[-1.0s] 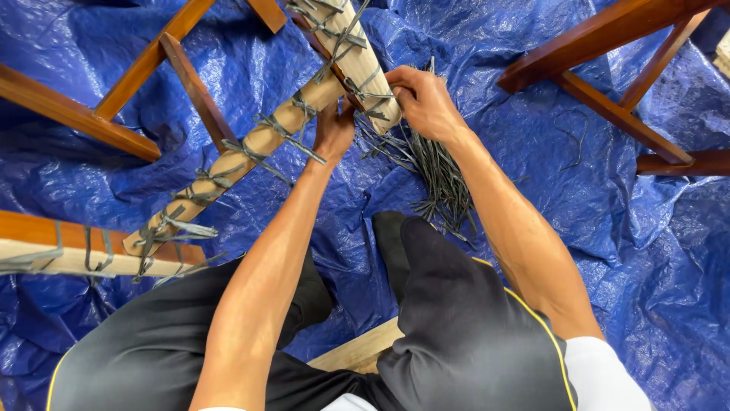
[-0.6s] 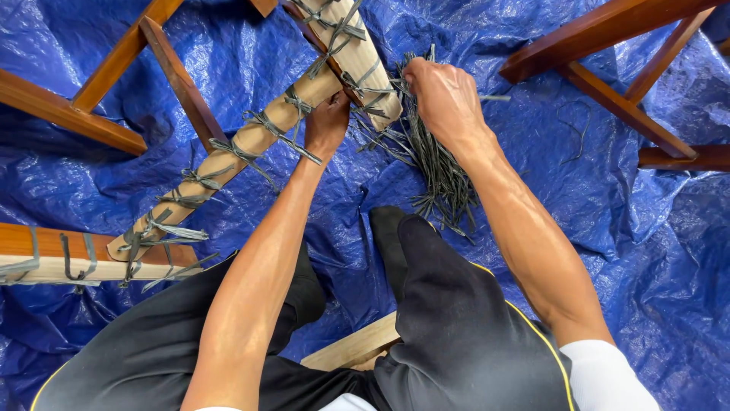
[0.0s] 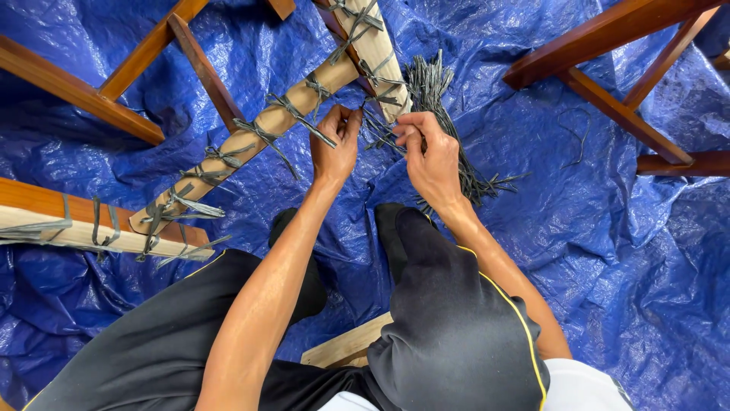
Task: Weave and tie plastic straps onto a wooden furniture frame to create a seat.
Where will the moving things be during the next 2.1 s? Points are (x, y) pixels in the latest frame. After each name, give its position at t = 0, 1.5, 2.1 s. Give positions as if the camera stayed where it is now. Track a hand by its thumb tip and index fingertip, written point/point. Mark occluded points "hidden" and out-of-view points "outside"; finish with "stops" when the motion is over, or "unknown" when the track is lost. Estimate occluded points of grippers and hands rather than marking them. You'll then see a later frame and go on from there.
left hand: (359, 110)/(353, 125) (361, 117)/(367, 122) (373, 107)/(363, 128)
right hand: (412, 126)/(405, 118) (377, 137)/(372, 127) (381, 129)/(379, 122)

